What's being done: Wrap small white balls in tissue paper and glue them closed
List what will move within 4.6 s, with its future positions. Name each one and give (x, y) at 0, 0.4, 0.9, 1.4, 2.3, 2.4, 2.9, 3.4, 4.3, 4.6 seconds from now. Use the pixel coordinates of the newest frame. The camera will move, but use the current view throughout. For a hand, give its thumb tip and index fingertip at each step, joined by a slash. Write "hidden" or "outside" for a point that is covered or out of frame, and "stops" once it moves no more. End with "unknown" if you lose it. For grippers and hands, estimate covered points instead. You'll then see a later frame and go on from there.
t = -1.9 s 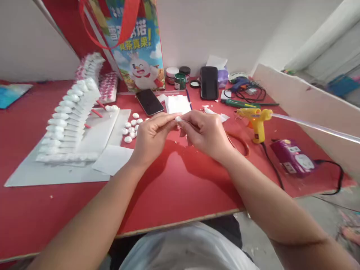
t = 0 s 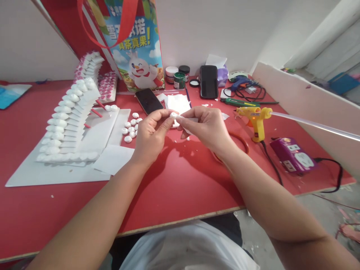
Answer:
right hand: (173, 115)/(180, 124) (173, 114)/(178, 124) (176, 120)/(181, 127) (185, 107)/(171, 115) (173, 114)/(175, 127) (174, 113)/(176, 125) (175, 121)/(177, 131) (183, 113)/(181, 119) (180, 118)/(182, 128) (182, 119)/(183, 126)

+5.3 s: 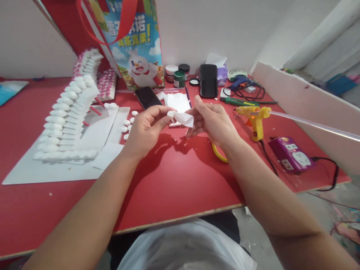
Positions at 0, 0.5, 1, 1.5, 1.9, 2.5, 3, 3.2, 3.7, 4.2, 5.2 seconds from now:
small white ball wrapped in tissue paper: (173, 116) (175, 119) (172, 119) (174, 119) (175, 115) (175, 116) (173, 113) (175, 113) (179, 120) (178, 116) (175, 114)
left hand: (176, 115)/(175, 112) (179, 119)/(179, 117) (177, 120)/(177, 120) (180, 120)/(179, 119) (182, 115)/(178, 115) (177, 116)/(178, 114) (175, 115)/(176, 113) (177, 116)/(177, 112) (180, 122)/(180, 116) (179, 118)/(183, 115) (180, 116)/(180, 112)
right hand: (194, 90)/(187, 119) (174, 121)/(181, 125) (181, 123)/(179, 127) (172, 122)/(180, 125) (179, 120)/(183, 125) (179, 122)/(184, 128) (171, 114)/(182, 124) (172, 113)/(181, 123) (177, 120)/(184, 125) (181, 106)/(184, 119) (174, 115)/(183, 125)

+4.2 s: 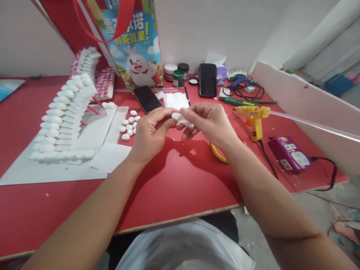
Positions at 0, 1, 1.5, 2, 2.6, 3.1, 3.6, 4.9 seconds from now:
small white ball wrapped in tissue paper: (177, 116) (174, 114) (176, 114) (175, 115) (174, 119) (176, 119) (177, 123) (166, 118)
left hand: (178, 117)/(182, 115) (179, 115)/(179, 112) (179, 117)/(179, 110) (181, 117)/(176, 111) (182, 118)/(178, 117) (182, 120)/(182, 117) (183, 123)/(182, 123) (168, 110)/(168, 121)
right hand: (180, 106)/(183, 119) (172, 115)/(182, 125) (181, 119)/(185, 127) (181, 118)/(181, 127) (181, 121)/(177, 130) (181, 123)/(180, 129) (184, 125)/(182, 130) (174, 119)/(175, 116)

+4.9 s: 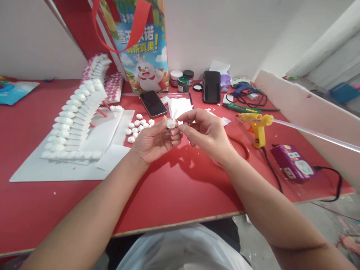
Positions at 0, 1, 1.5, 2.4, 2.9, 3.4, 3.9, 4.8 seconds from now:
small white ball wrapped in tissue paper: (171, 124) (177, 125) (180, 125) (180, 127) (176, 122) (179, 124) (180, 125) (176, 124)
yellow hot glue gun: (257, 125) (257, 125) (257, 125) (257, 125) (257, 125) (258, 125) (259, 118) (211, 130)
left hand: (173, 115)/(173, 126) (182, 127)/(181, 125) (183, 128)/(185, 127) (184, 129)/(185, 124) (179, 123)/(177, 126) (182, 126)/(180, 128) (182, 126)/(180, 127) (181, 125)/(177, 124)
right hand: (180, 125)/(180, 122) (177, 125)/(182, 125) (177, 126)/(186, 127) (179, 127)/(184, 127) (204, 125)/(206, 134) (254, 137)/(263, 139) (245, 128)/(247, 127) (199, 135)/(206, 151)

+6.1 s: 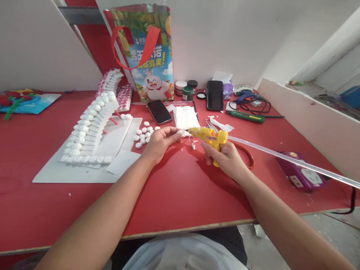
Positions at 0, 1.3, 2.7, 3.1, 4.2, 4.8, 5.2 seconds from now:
yellow hot glue gun: (213, 139) (214, 138) (249, 124) (251, 128) stops
right hand: (200, 142)/(210, 161) (202, 142)/(212, 160) (233, 128)/(236, 137) (239, 128)/(250, 140) (192, 126)/(191, 128) (191, 130)/(192, 133) (191, 133)/(190, 135)

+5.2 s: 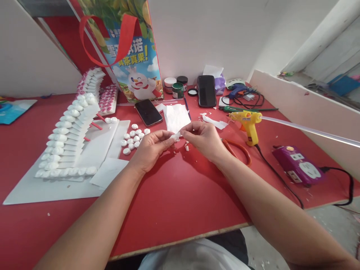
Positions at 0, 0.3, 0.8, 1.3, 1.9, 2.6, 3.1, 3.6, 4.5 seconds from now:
small white ball wrapped in tissue paper: (175, 137) (174, 137) (173, 136) (170, 135) (171, 138) (171, 139) (172, 140) (170, 134) (173, 149)
left hand: (179, 139)/(176, 136) (179, 138)/(176, 137) (177, 135)/(173, 136) (176, 137)/(174, 135) (179, 140)/(171, 140) (175, 140)/(172, 142) (175, 141)/(174, 142) (177, 137)/(177, 131) (175, 144)/(188, 134)
right hand: (182, 134)/(181, 136) (180, 135)/(179, 138) (178, 132)/(178, 140) (180, 134)/(182, 145) (181, 140)/(172, 141) (178, 142)/(173, 143) (179, 141)/(175, 144) (180, 136)/(174, 138) (182, 127)/(185, 136)

